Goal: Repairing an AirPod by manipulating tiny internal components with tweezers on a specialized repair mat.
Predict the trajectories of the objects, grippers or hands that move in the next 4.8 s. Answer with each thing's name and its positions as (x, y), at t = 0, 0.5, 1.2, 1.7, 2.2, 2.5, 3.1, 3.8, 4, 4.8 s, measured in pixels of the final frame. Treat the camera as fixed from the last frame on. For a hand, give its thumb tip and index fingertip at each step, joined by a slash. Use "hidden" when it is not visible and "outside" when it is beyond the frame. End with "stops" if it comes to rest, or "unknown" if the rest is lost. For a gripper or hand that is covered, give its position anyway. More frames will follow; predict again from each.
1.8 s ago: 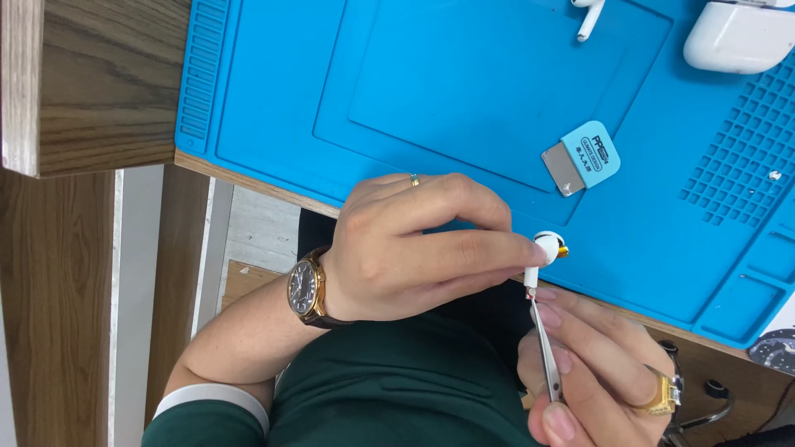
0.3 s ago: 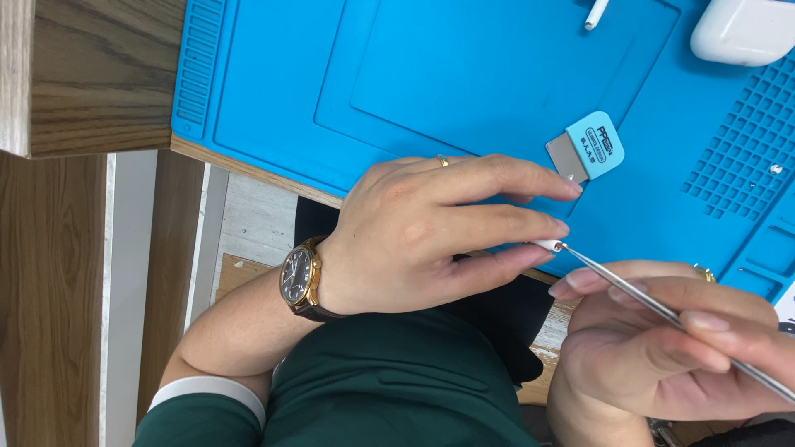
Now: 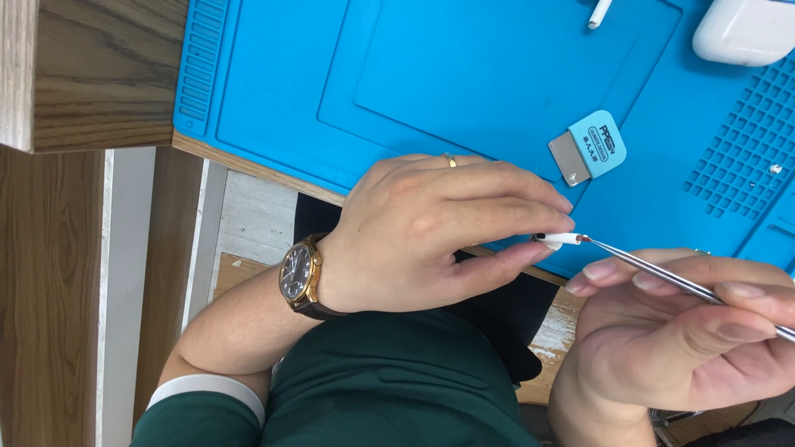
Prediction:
opened white AirPod earbud: (555, 238) (555, 244) (554, 231) (552, 228) (555, 243) (554, 239) (557, 231) (560, 245) (548, 234) (536, 239)
metal tweezers: (703, 294) (675, 336) (618, 354) (611, 350) (645, 345) (656, 345) (558, 353) (555, 358) (548, 354) (542, 361)
left hand: (549, 242)/(569, 225) (545, 236)/(572, 224) (545, 231)/(564, 226) (539, 227)/(563, 233) (548, 239)/(566, 230) (547, 237)/(564, 227) (536, 228)/(557, 233) (541, 263)/(565, 260) (539, 243)/(547, 257) (525, 215)/(531, 259)
right hand: (751, 321)/(722, 288) (697, 373)/(698, 317) (604, 364)/(617, 319) (603, 372)/(612, 323) (651, 385)/(673, 329) (676, 418)/(663, 334) (521, 359)/(556, 359) (527, 364)/(537, 335) (518, 352)/(520, 332) (536, 361)/(515, 346)

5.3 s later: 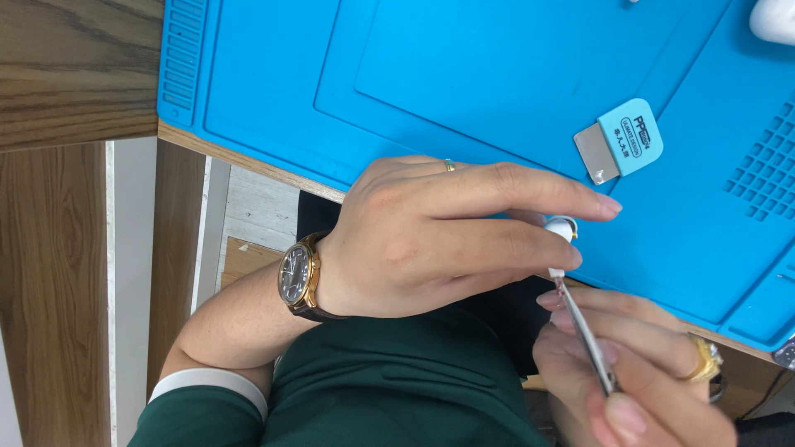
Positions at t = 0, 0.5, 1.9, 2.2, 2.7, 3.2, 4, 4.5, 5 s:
opened white AirPod earbud: (560, 235) (568, 264) (584, 275) (585, 268) (584, 267) (585, 282) (534, 214) (516, 224) (514, 225)
metal tweezers: (602, 371) (717, 380) (694, 316) (699, 303) (671, 292) (679, 299) (772, 363) (654, 345) (644, 341)
left hand: (553, 230)/(563, 256) (582, 267)/(587, 246) (562, 291)/(578, 270) (555, 282)/(577, 276) (557, 294)/(574, 278) (564, 296)/(584, 286) (522, 229)/(521, 224) (469, 292)/(512, 218) (468, 256)/(508, 214)
right hand: (582, 396)/(625, 373) outside/(658, 326) (605, 313)/(595, 248) (587, 276)/(596, 247) (596, 269)/(590, 252) (585, 282)/(588, 268) outside/(745, 316) (694, 362)/(638, 312) (684, 374)/(628, 311)

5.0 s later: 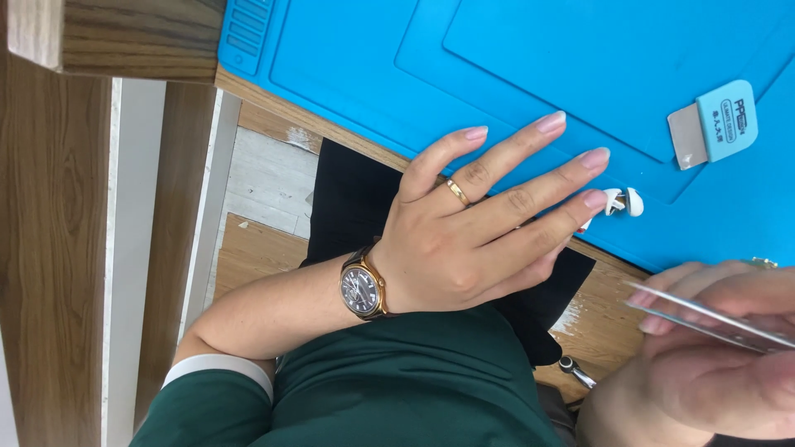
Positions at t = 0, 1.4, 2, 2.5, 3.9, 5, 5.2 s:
opened white AirPod earbud: (617, 202) (632, 207) stops
metal tweezers: (733, 332) (678, 322) (700, 326) (700, 330) (701, 332) (664, 328) (666, 328)
left hand: (559, 233)/(608, 191) (619, 213)/(609, 209) (617, 210)/(605, 208) (611, 212)/(600, 210) (617, 200)/(595, 224) (614, 207)/(602, 214) (616, 208)/(604, 215)
right hand: outside/(702, 301) (620, 293)/(641, 254) (646, 277)/(675, 267) (632, 292)/(648, 259) (633, 270)/(644, 256) (610, 289)/(637, 272) (609, 278)/(632, 270)

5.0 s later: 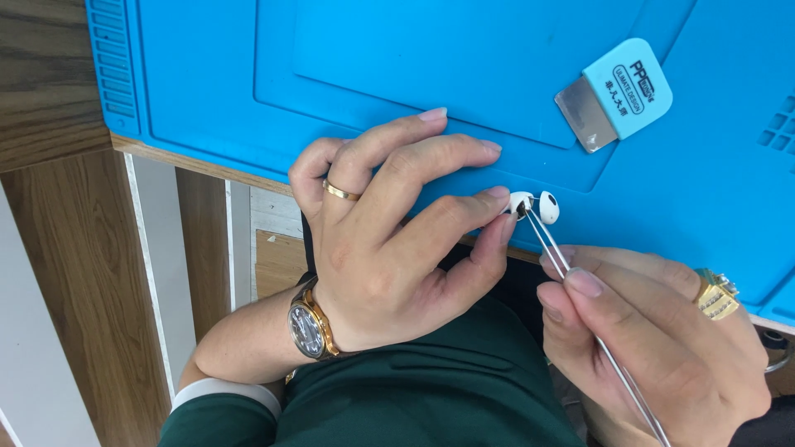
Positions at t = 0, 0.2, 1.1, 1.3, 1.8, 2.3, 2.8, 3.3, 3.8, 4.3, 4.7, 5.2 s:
opened white AirPod earbud: (525, 205) (526, 205) (529, 210) (528, 211) (531, 212) (528, 212) (528, 211) (530, 210) (519, 225) (517, 224) (505, 221) (492, 214)
metal tweezers: (594, 330) (590, 332) (601, 331) (617, 336) (622, 342) (615, 340) (621, 328) (691, 337) (665, 339) (652, 286) (652, 288) (642, 290)
left hand: (507, 203)/(496, 212) (509, 203)/(498, 212) (504, 209)/(487, 233) (502, 210)/(497, 225) (502, 212)/(501, 227) (500, 208)/(497, 226) (501, 203)/(491, 231) (501, 206)/(500, 222) (496, 219)/(489, 232) (446, 218)/(444, 231) (423, 205)/(421, 233) (387, 214)/(408, 223)
right hand: (535, 289)/(562, 268) (529, 278)/(553, 267) (537, 267)/(550, 259) (545, 276)/(578, 265) (540, 279)/(571, 263) (537, 282)/(566, 264) (555, 260)/(570, 253) (608, 278)/(619, 260) (568, 249)/(586, 226) (550, 225)/(559, 197) (545, 212)/(565, 193) (527, 206)/(569, 190)

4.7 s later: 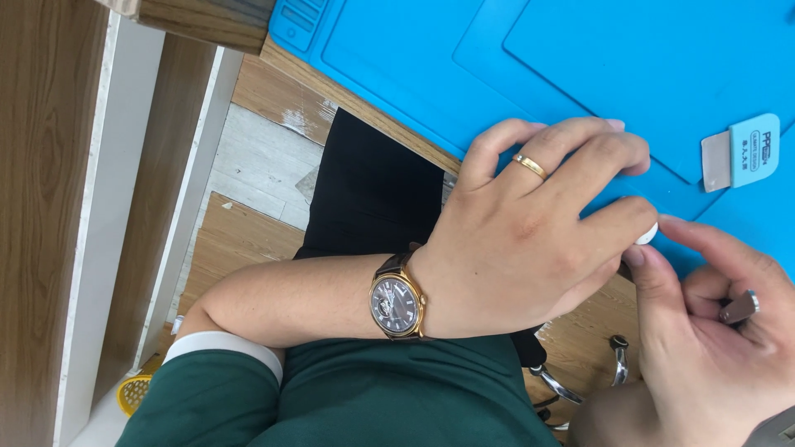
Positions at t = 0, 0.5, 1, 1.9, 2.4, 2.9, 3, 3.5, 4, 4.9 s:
opened white AirPod earbud: (647, 232) (642, 223) (642, 209) (656, 198) (710, 274) (714, 266) (713, 263) (712, 261) (725, 312) (717, 341)
metal tweezers: (738, 308) (730, 309) (670, 303) (616, 285) (766, 392) (739, 382) (732, 382) (708, 382) (735, 407) (655, 424)
left hand: (634, 200)/(619, 224) (610, 201)/(622, 213) (606, 202)/(622, 206) (615, 183)/(640, 204) (726, 282)/(728, 260) (715, 272)/(742, 243) (717, 273)/(741, 236) (712, 270)/(742, 238) (756, 330)/(741, 307) outside/(693, 364)
right hand: (640, 233)/(671, 221) (626, 225)/(675, 219) (628, 220)/(669, 192) (648, 208)/(670, 189) (660, 272)/(704, 252) (685, 276)/(687, 252) (672, 281)/(684, 251) (675, 276)/(694, 258) (674, 308)/(698, 306) (678, 332)/(674, 343)

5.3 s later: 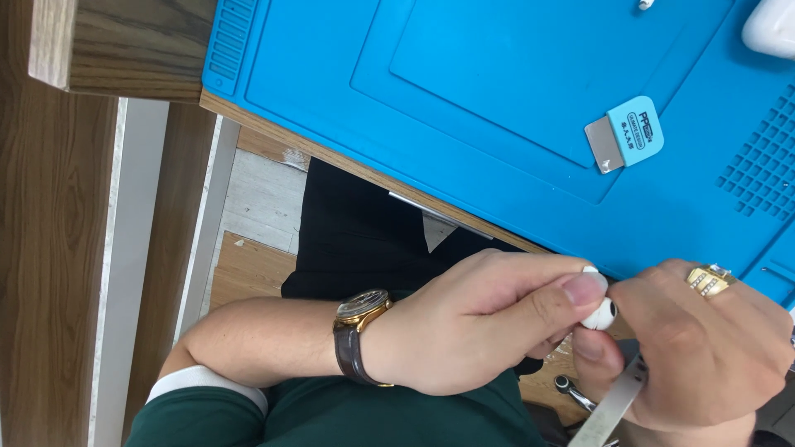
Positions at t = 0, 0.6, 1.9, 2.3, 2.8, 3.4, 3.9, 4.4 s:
opened white AirPod earbud: (598, 309) (594, 320) (634, 330) (614, 348) (618, 310) (593, 314) (611, 308) (607, 291)
metal tweezers: (617, 399) (646, 385) (683, 427) (649, 428) (624, 412) (638, 407) (661, 413) (692, 389)
left hand: (591, 280)/(553, 338) (573, 298)/(562, 337) (649, 338)/(676, 270) (626, 348)/(595, 317) (604, 307)/(593, 309) (609, 317)/(565, 321) (600, 296)/(592, 339) (588, 261)/(565, 330)
right hand: (577, 316)/(619, 328) (586, 335)/(593, 294) (624, 333)/(653, 296) (583, 330)/(617, 313) (609, 319)/(632, 281) (604, 319)/(604, 276) (606, 314)/(621, 281) (594, 318)/(611, 258)

